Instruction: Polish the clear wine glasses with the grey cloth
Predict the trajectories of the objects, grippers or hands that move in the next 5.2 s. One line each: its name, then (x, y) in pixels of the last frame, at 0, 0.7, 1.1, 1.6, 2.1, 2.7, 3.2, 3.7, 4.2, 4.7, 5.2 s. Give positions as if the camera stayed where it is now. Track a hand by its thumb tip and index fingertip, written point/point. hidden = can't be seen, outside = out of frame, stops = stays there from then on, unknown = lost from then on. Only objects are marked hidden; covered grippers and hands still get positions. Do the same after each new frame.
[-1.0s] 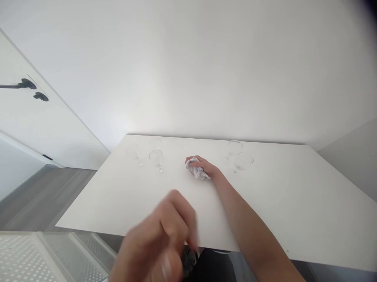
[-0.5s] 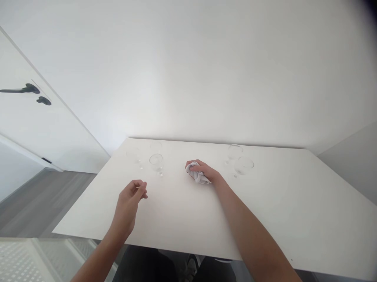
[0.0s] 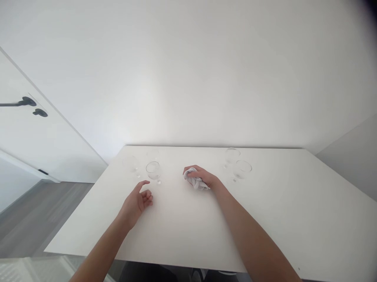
grey cloth: (196, 179) (200, 163) (196, 159) (189, 160) (189, 157) (187, 164) (190, 159) (193, 159) (195, 160) stops
clear wine glass: (154, 172) (185, 162) (183, 158) (179, 157) (179, 158) (179, 160) (182, 158) (183, 158) (187, 160) stops
left hand: (146, 182)/(150, 183) (179, 158)/(183, 155) (179, 154)/(183, 151) (178, 153)/(180, 151) (180, 153)/(181, 150) (182, 154)/(184, 153) (186, 156)/(185, 151) (187, 156)/(189, 151) (191, 159)/(191, 154) (194, 161)/(196, 152) (195, 161)/(193, 153)
right hand: (188, 176)/(185, 175) (198, 155)/(200, 153) (200, 160)/(196, 154) (193, 161)/(194, 158) (193, 159)/(193, 159) (187, 171)/(183, 159) (189, 164)/(186, 154) (192, 162)/(189, 155) (200, 155)/(195, 157) (201, 153)/(199, 158) (200, 154)/(200, 155)

